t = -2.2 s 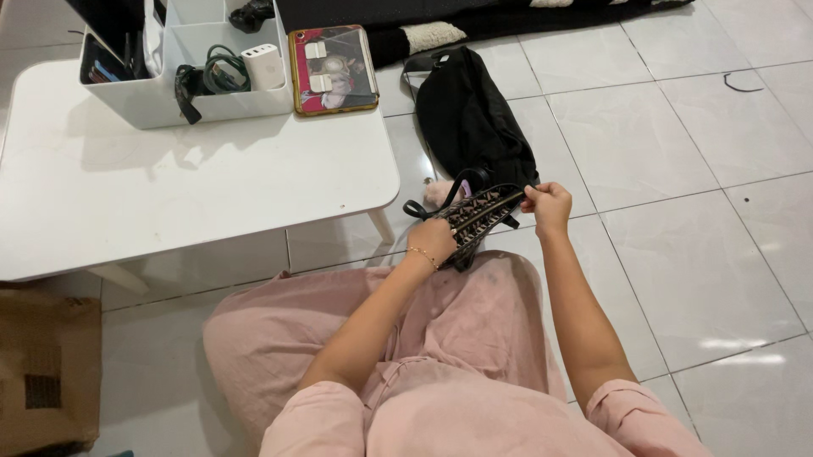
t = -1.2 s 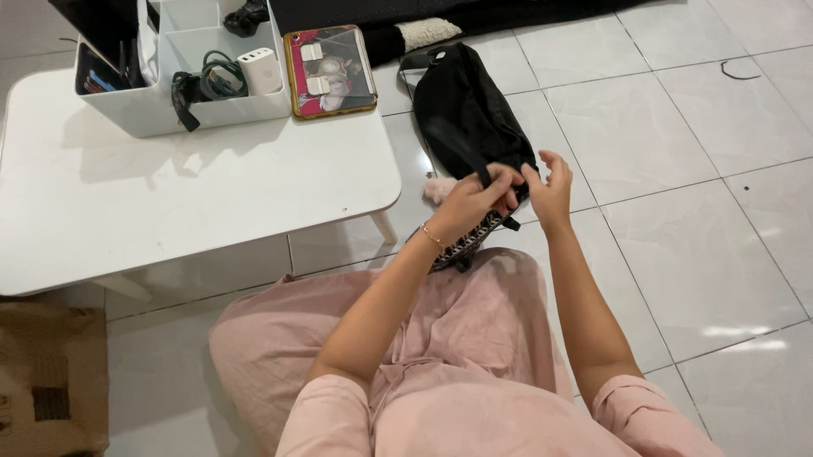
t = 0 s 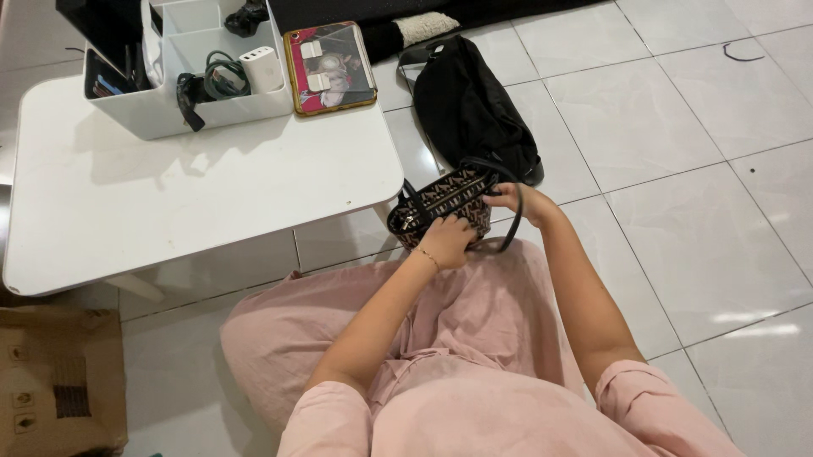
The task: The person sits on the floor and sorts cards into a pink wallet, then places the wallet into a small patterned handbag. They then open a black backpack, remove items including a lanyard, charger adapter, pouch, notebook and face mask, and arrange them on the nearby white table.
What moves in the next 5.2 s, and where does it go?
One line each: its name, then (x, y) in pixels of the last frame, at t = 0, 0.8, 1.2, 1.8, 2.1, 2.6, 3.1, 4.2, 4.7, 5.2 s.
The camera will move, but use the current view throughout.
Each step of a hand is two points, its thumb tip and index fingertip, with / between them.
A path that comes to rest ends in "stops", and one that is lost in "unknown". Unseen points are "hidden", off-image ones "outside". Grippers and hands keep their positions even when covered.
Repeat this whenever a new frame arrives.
patterned handbag with plush bunny charm: (442, 207) (449, 201) (464, 207) (437, 231) (463, 212) (460, 213) (465, 216) (466, 219) (464, 218) (470, 208)
left hand: (469, 255)/(470, 240) (482, 245)/(486, 239) (521, 257)/(517, 255) (538, 208)/(532, 196) (514, 150)/(507, 144) (508, 128)/(502, 131) (460, 168)/(454, 100) (461, 138)/(469, 122) (506, 136)/(514, 102) (496, 134)/(508, 104)
right hand: (486, 200)/(488, 201) (498, 173)/(497, 179) (527, 178)/(526, 193) (536, 166)/(532, 152) (532, 120)/(536, 98) (589, 110)/(541, 113) (536, 181)/(523, 163) (493, 178)/(498, 139) (498, 156)/(491, 137) (573, 82)/(564, 67)

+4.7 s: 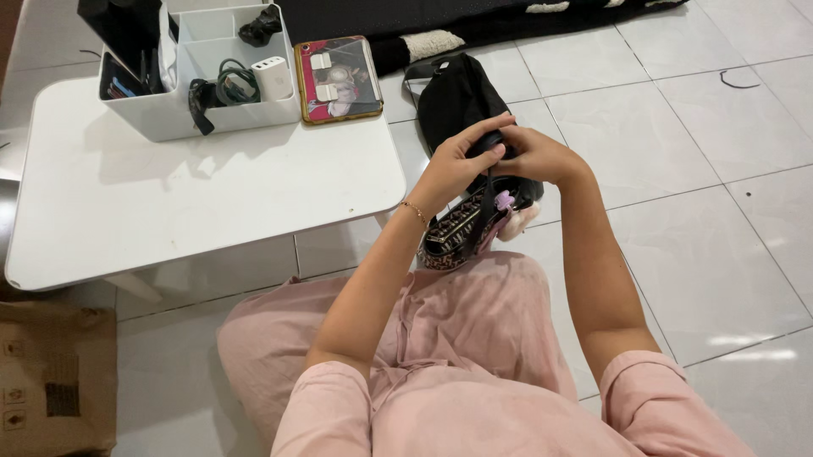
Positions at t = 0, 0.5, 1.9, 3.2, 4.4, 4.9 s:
patterned handbag with plush bunny charm: (461, 230) (467, 220) (455, 230) (446, 177) (470, 187) (495, 208)
left hand: (504, 151)/(512, 120) (495, 150)/(506, 121) (440, 182)/(422, 148) (453, 239)/(440, 206) (445, 238)/(440, 218) (476, 195)/(452, 164)
right hand: (495, 170)/(490, 152) (568, 102)/(559, 88) (497, 160)/(500, 141) (471, 174)/(482, 184) (493, 171)/(499, 165) (539, 185)/(543, 177)

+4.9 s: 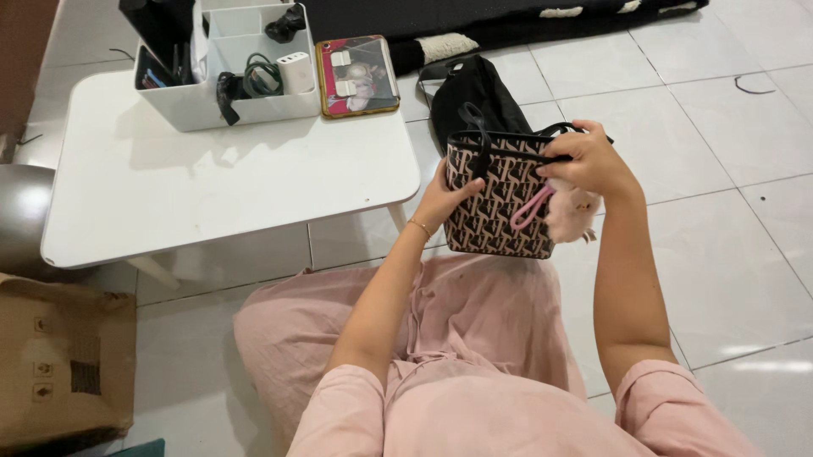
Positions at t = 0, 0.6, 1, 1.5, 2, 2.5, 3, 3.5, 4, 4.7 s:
patterned handbag with plush bunny charm: (500, 197) (542, 139) (570, 117) (572, 128) (553, 95) (458, 69) (434, 79) (421, 101) stops
black fabric backpack: (473, 102) (473, 102) (488, 108) (489, 120) (491, 159) (481, 154) (474, 163) (482, 162) (495, 186) (514, 173)
left hand: (481, 183)/(460, 155) (472, 178)/(459, 169) (497, 221)/(500, 179) (493, 203)/(485, 176) (479, 257)/(478, 258) (486, 230)/(486, 229) (488, 231)/(488, 228) (474, 206)/(469, 199) (469, 219)/(468, 211) (447, 176)/(454, 171)
right hand: (544, 174)/(548, 166) (576, 143)/(583, 138) (601, 148)/(610, 145) (609, 156)/(615, 153) (589, 114)/(598, 114) (473, 94)/(478, 90) (448, 106)/(453, 101) (467, 183)/(474, 152) (559, 218)/(543, 199) (506, 170)/(524, 144)

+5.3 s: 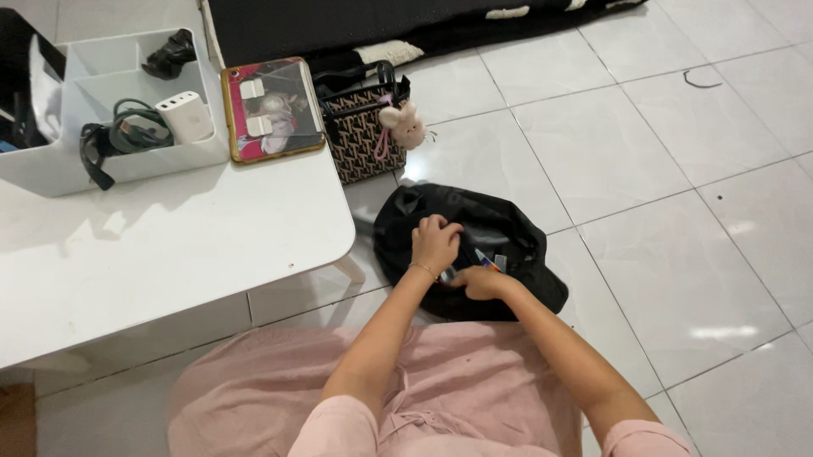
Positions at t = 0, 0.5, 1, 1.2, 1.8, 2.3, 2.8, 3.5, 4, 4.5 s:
black fabric backpack: (467, 248) (460, 266) (437, 287) (391, 357) stops
black zippered glasses case: hidden hidden (443, 251) (444, 242) (356, 247) (354, 270) (367, 303) (370, 304) (290, 250) (325, 246)
left hand: (456, 238)/(458, 231) (427, 288)/(412, 258) (419, 284)/(409, 256) (451, 285)/(415, 235) (355, 259)/(318, 224) (370, 286)/(343, 242) (375, 301)/(374, 258) (354, 276)/(403, 280) (258, 245)/(285, 224) (344, 264)/(314, 220)
right hand: (475, 289)/(449, 286) (433, 271)/(443, 241) (451, 254)/(460, 232) (451, 231)/(455, 215) (382, 245)/(387, 211) (348, 276)/(336, 243) (385, 234)/(387, 219) (380, 234)/(373, 215) (359, 278)/(352, 254) (355, 303)/(360, 245)

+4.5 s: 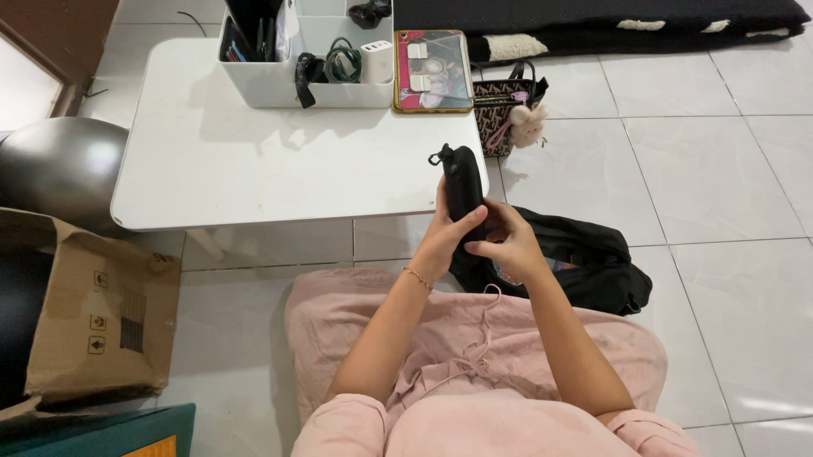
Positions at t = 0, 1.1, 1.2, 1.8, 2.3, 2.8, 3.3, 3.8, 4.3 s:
black fabric backpack: (559, 261) (559, 261) (559, 261) (549, 236) (545, 240) (542, 242) (545, 243) (539, 248) (531, 253)
black zippered glasses case: (464, 193) (421, 158) stops
red passport with white papers: hidden hidden hidden hidden hidden (518, 240) (528, 247) (517, 250) (565, 218)
left hand: (481, 209)/(453, 172) (420, 145)/(393, 113) (434, 150)/(420, 118) (498, 276)/(508, 254) (498, 256)/(502, 253) (501, 232)/(502, 231) (516, 241)/(517, 239) (488, 242)/(492, 236) (513, 242)/(517, 224)
right hand: (472, 248)/(482, 202) (527, 256)/(527, 249) (543, 261)/(538, 255) (535, 277)/(537, 266) (530, 270)/(541, 253) (540, 252)/(542, 259) (538, 258)/(525, 242) (521, 261)/(524, 254) (584, 234)/(586, 225)

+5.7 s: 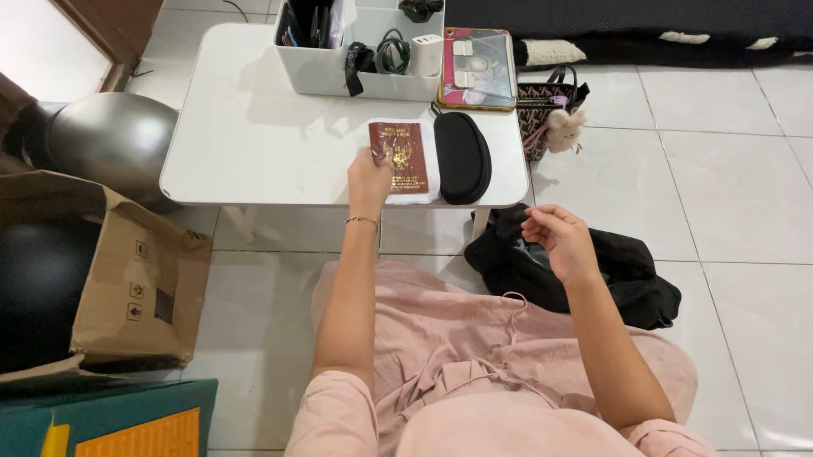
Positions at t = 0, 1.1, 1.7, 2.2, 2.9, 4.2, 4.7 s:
black fabric backpack: (574, 269) (541, 267) (571, 267) (571, 267) (571, 267) (552, 261) (568, 261)
small colorful card pack: hidden hidden (568, 254) (561, 236) (399, 149) (387, 141) (387, 141)
left hand: (385, 157)/(378, 153) (500, 315)/(514, 316) (556, 266)/(557, 255) (549, 239)/(551, 239) (392, 143)/(379, 127) (523, 273)/(535, 254) (566, 268)/(563, 258)
right hand: (539, 211)/(530, 213) (565, 270)/(563, 256) (572, 265)/(571, 251) (571, 246)/(577, 214) (533, 229)/(524, 224) (574, 269)/(584, 255) (585, 252)/(586, 250)

